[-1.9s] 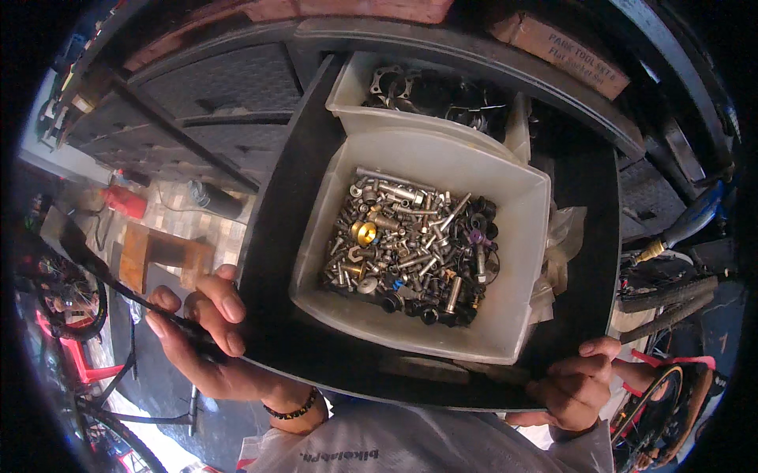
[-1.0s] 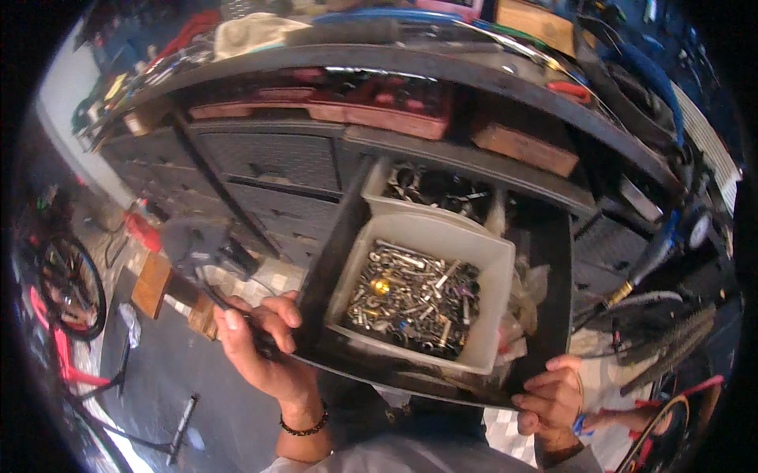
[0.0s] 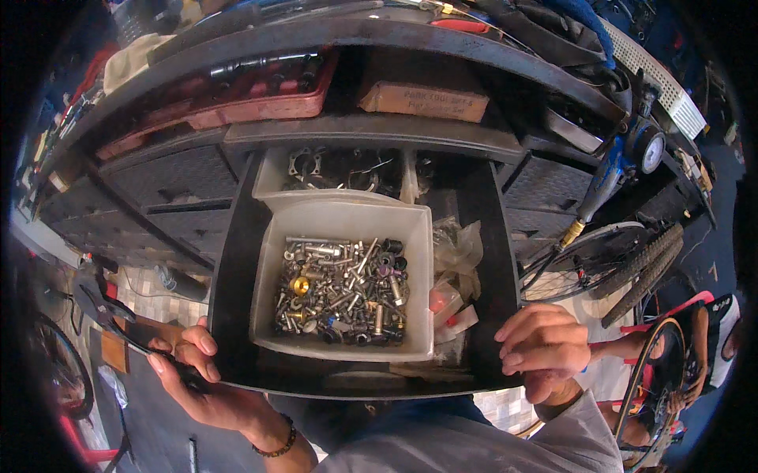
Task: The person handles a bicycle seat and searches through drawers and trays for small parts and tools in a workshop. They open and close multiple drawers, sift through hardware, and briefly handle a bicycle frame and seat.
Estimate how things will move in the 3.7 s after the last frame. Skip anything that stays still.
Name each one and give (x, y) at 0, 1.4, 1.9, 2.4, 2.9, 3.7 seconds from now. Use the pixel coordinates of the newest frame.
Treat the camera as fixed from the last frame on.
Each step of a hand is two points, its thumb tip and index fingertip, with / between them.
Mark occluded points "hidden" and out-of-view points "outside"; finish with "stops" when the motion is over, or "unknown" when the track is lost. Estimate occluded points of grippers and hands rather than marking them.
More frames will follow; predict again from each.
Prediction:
black bicycle chain guide with bash guard: (112, 322) (104, 348) (105, 358) (106, 353) (116, 362) (110, 352)
black drawer with tubs of bolts: (361, 278) (348, 278) (354, 284) (350, 285) stops
left hand: (152, 361)/(163, 329) (155, 386)/(154, 347) (151, 389)/(149, 350) (148, 389)/(147, 351) (147, 394)/(150, 358) (144, 386)/(149, 354)
right hand: (525, 413)/(507, 363) (404, 291)/(396, 281) (348, 243)/(332, 240) (367, 259)/(354, 250) (400, 322)/(382, 296) (381, 327)/(347, 307)

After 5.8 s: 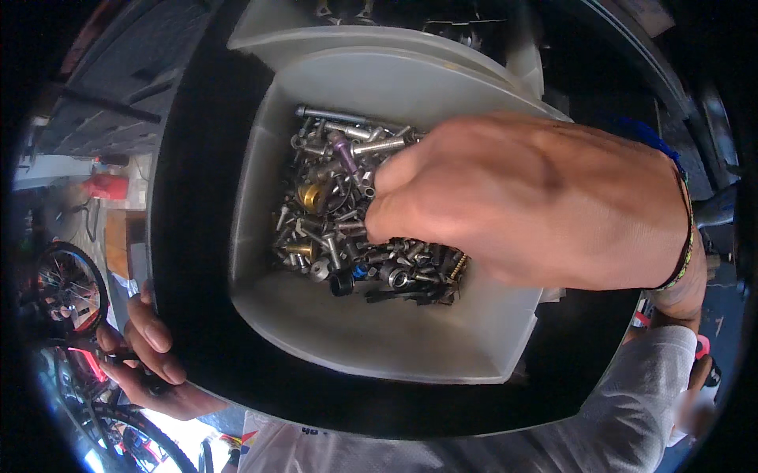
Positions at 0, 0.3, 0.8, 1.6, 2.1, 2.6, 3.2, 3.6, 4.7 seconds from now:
black bicycle chain guide with bash guard: (73, 345) (64, 326) (62, 323) (51, 325) (55, 331) (52, 304) (54, 327) (49, 328) (50, 311)
black drawer with tubs of bolts: (391, 213) (390, 195) (383, 197) (366, 201) (357, 209) (346, 209) (380, 191) (384, 181) (380, 193)
gold metal cap: (311, 196) (311, 196) (328, 191) (356, 183) (356, 184) (361, 185) stops
left hand: (134, 374)/(88, 341) (124, 359)/(87, 312) (101, 358)/(98, 312) (110, 363)/(107, 327) (115, 362)/(105, 323) (109, 346)/(106, 303) (108, 359)/(99, 319) (108, 364)/(102, 325) (112, 348)/(109, 307)
right hand: (481, 241)/(430, 221) (430, 274)/(379, 255) (440, 259)/(422, 232) (462, 237)/(459, 217) (421, 223)/(397, 189) (416, 280)/(346, 257) (458, 319)/(418, 283) (454, 318)/(424, 285) (418, 319)/(353, 298)

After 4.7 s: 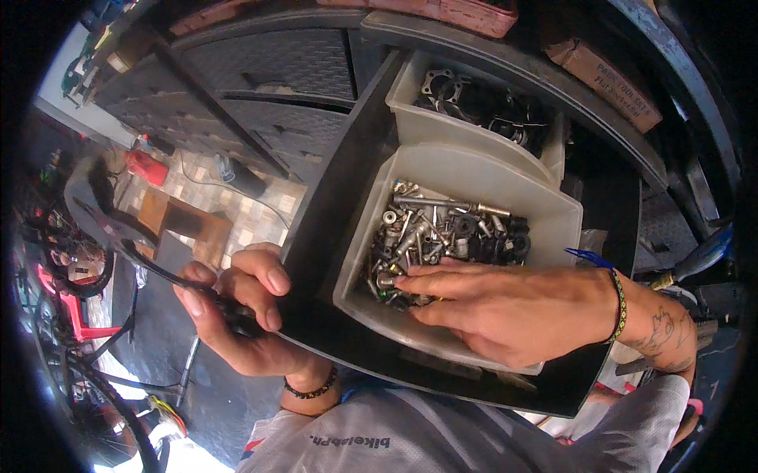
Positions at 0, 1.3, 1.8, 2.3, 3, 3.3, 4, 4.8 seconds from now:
black bicycle chain guide with bash guard: (118, 239) (121, 246) (114, 240) (120, 234) (181, 191) (285, 90) (193, 234) (83, 140)
black drawer with tubs of bolts: (464, 236) (469, 236) (478, 239) (492, 234) (474, 231) (491, 158) (534, 6) hidden
left hand: (178, 303)/(200, 265) (178, 304)/(193, 261) (176, 300)/(193, 259) (176, 295)/(197, 255) (201, 270)/(231, 249) (275, 135)/(294, 141) (110, 350)/(144, 346) (40, 152)/(53, 158)
right hand: (464, 335)/(417, 313) (504, 369)/(433, 323) (501, 396)/(457, 354) (500, 429)/(495, 397) (521, 403)/(521, 379) (575, 267)/(577, 238) (240, 225)/(296, 153) (73, 142)/(94, 129)

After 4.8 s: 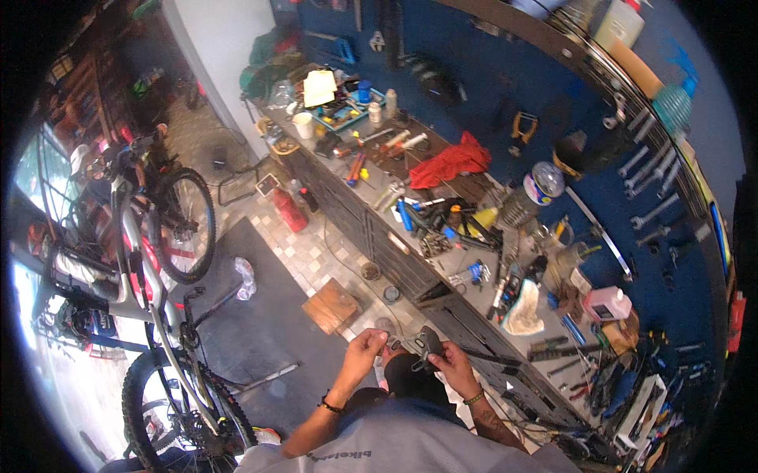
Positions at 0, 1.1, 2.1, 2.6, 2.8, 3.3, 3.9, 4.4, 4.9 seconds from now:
black bicycle chain guide with bash guard: (424, 349) (343, 247) (296, 238) (295, 235) (295, 236) (294, 241) (317, 268) (339, 269) (278, 269)
yellow paper sheets: (319, 88) (319, 88) (319, 76) (321, 76) (322, 78) (316, 72) (305, 80) stops
left hand: (384, 336)/(387, 337) (272, 113)/(277, 115) (315, 75)/(316, 71) (317, 74)/(319, 70) (318, 74)/(320, 68) (315, 69)/(315, 53) (255, 89)/(257, 88) (323, 273)/(326, 271) (271, 281)/(270, 284)
right hand: (429, 357)/(434, 350) (358, 242)/(361, 244) (305, 237)/(310, 241) (303, 234)/(309, 238) (304, 235)/(309, 240) (302, 239)/(308, 246) (325, 272)/(332, 276) (348, 273)/(352, 271) (345, 306)/(352, 301)

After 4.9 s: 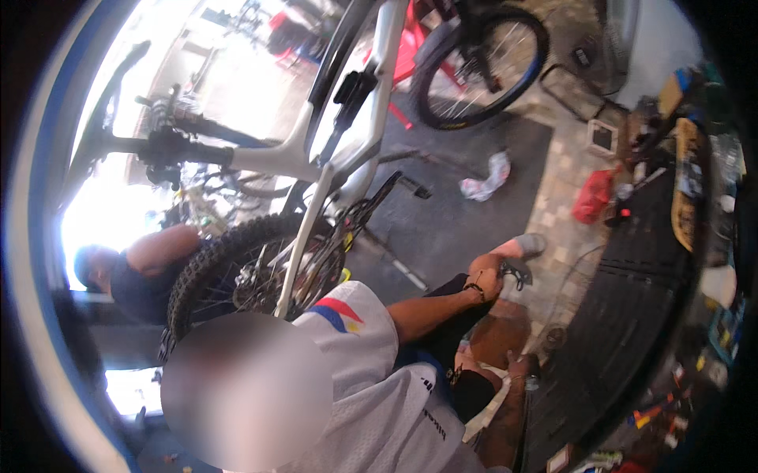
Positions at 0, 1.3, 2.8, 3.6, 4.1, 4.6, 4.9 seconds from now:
black bicycle chain guide with bash guard: (513, 274) (508, 273) (559, 265) (485, 379) (499, 364) (503, 361) (502, 357)
small wooden stool: (500, 335) (481, 333) hidden hidden hidden hidden hidden
left hand: (493, 277)/(488, 272) (505, 273)/(498, 266) (552, 270)/(548, 261) (558, 302)/(562, 306) (684, 233)/(693, 204) (598, 294)/(600, 294) (599, 289)/(598, 291)
right hand: (503, 349)/(512, 349) (454, 329)/(468, 322) (525, 323)/(532, 320) (490, 390)/(492, 377) (502, 374)/(501, 363) (507, 372)/(504, 360) (509, 366)/(504, 353)

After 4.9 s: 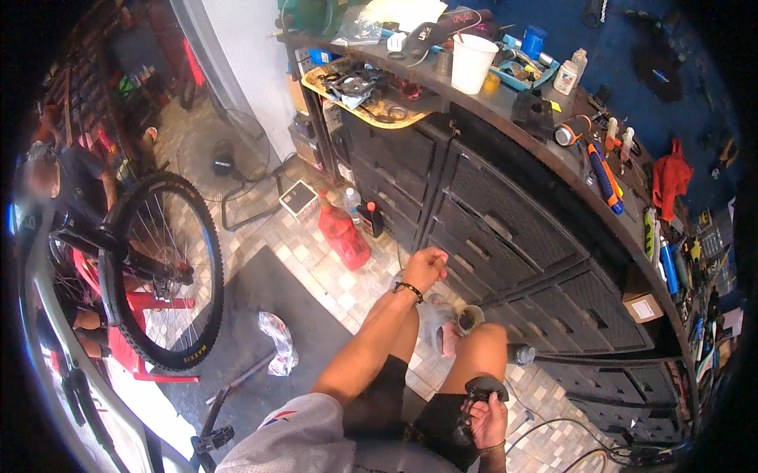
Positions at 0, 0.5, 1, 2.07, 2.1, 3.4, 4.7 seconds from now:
black bicycle chain guide with bash guard: (481, 399) (470, 389) (472, 393) (422, 399) (425, 399) hidden hidden
black drawer with box of assorted parts: (512, 219) (512, 219) (465, 255) (456, 278) stops
teal rectangular case: hidden hidden (495, 224) (468, 244) (467, 241) (406, 253) (437, 253)
left hand: (444, 256)/(446, 258) (501, 213)/(507, 223) (418, 303)/(429, 299) (409, 396)/(411, 393) (411, 397)/(411, 392) (414, 396)/(413, 383) (416, 395)/(417, 381)
right hand: (497, 391)/(478, 394) (484, 385)/(469, 393) (485, 390)/(470, 400) (458, 250)/(474, 236) (455, 253)/(473, 236) (381, 290)/(413, 251) (421, 315)/(452, 293)

